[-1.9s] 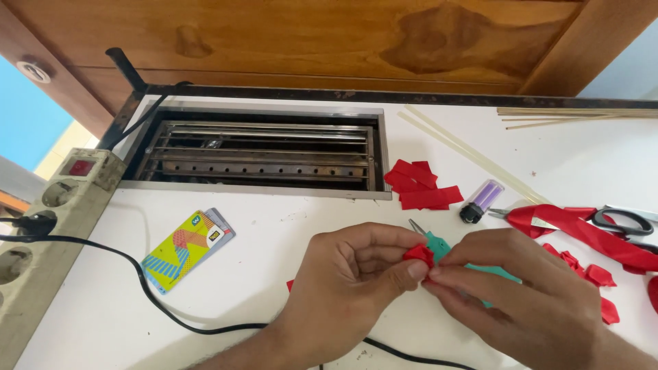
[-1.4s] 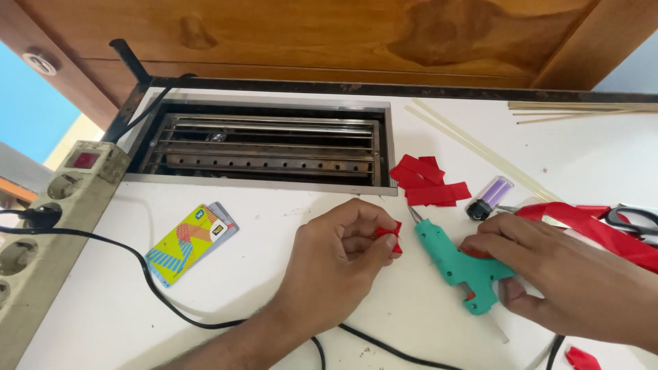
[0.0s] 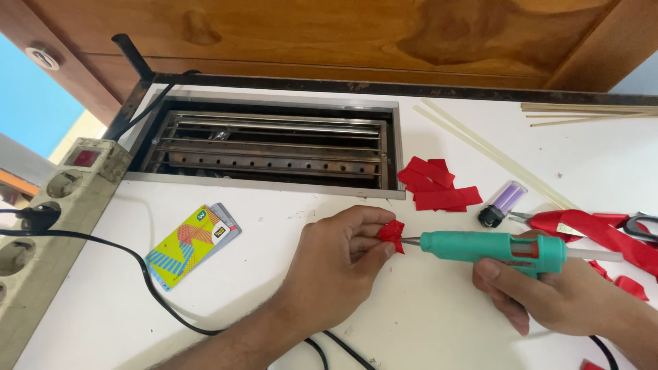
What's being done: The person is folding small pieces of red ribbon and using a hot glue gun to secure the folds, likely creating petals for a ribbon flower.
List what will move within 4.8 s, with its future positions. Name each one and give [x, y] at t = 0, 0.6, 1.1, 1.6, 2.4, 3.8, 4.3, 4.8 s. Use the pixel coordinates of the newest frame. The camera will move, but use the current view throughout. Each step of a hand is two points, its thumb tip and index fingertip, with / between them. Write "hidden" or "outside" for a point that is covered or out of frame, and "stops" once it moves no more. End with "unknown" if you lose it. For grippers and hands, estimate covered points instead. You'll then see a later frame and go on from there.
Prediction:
right hand: [480, 259]/[508, 309] [477, 255]/[508, 311] [477, 258]/[521, 321] [477, 261]/[522, 323] [479, 264]/[521, 325] [478, 266]/[524, 326] [476, 269]/[512, 320] [478, 270]/[517, 320]

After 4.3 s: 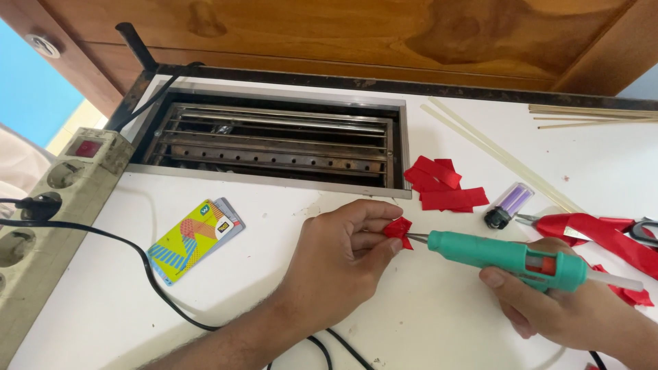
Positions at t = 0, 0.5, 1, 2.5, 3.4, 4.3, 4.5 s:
folded red ribbon petal: [398, 230] [397, 229] [393, 221] [441, 253] [451, 273] [446, 258] [439, 258]
teal hot glue gun: [509, 259] [506, 259] [505, 256] [497, 309] stops
left hand: [397, 243]/[403, 217] [396, 242]/[400, 213] [391, 232]/[396, 203] [448, 274]/[444, 232] [453, 293]/[453, 250] [447, 279]/[444, 228] [435, 278]/[438, 223]
right hand: [480, 271]/[515, 323] [482, 272]/[520, 323] [484, 268]/[521, 321] [470, 297]/[489, 259] [471, 293]/[472, 284] [466, 270]/[490, 241] [455, 279]/[453, 251]

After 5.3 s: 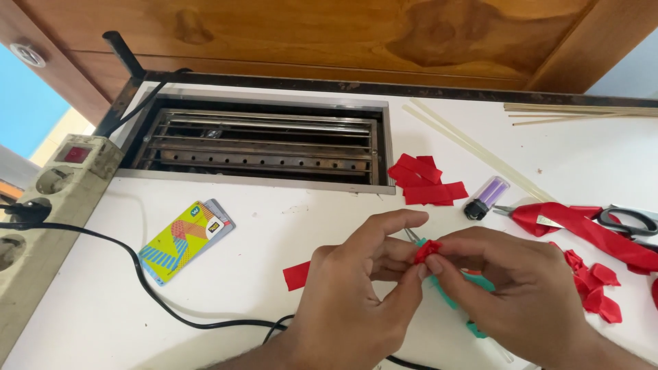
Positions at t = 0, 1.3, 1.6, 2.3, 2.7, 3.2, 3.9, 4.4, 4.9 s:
folded red ribbon petal: [428, 252] [473, 220] [551, 199] hidden hidden hidden hidden hidden hidden
short red ribbon strip: [297, 275] [297, 275] hidden hidden hidden hidden [317, 271] [434, 281] [393, 244]
left hand: [420, 273]/[426, 220] [420, 267]/[409, 198] [395, 248]/[399, 219] [395, 248]/[397, 238] [397, 257]/[400, 242] [397, 256]/[401, 239] [319, 267]/[314, 245] [429, 296]/[417, 273] [402, 243]/[384, 184]
right hand: [436, 265]/[433, 254] [484, 233]/[475, 227] [565, 206]/[559, 208] [602, 255]/[594, 252] [572, 267]/[565, 264] [564, 226]/[550, 219] [472, 291]/[457, 267] [437, 303]/[426, 256] [447, 193]/[433, 141]

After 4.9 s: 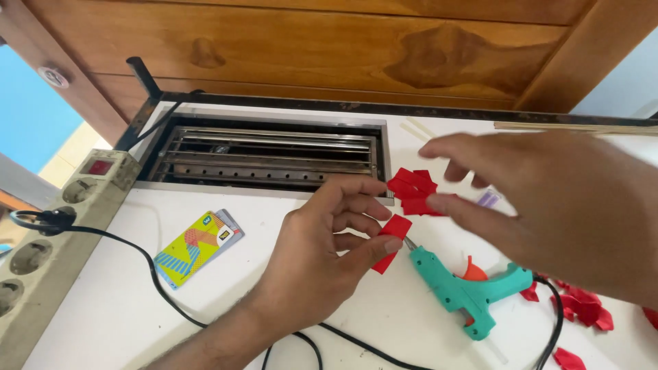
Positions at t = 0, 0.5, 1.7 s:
short red ribbon strip: [391, 243] [397, 250] [393, 268]
left hand: [399, 243]/[384, 192] [401, 246]/[391, 200] [393, 265]/[400, 229]
right hand: [440, 199]/[428, 154] [412, 277]/[398, 223] [414, 261]/[402, 253]

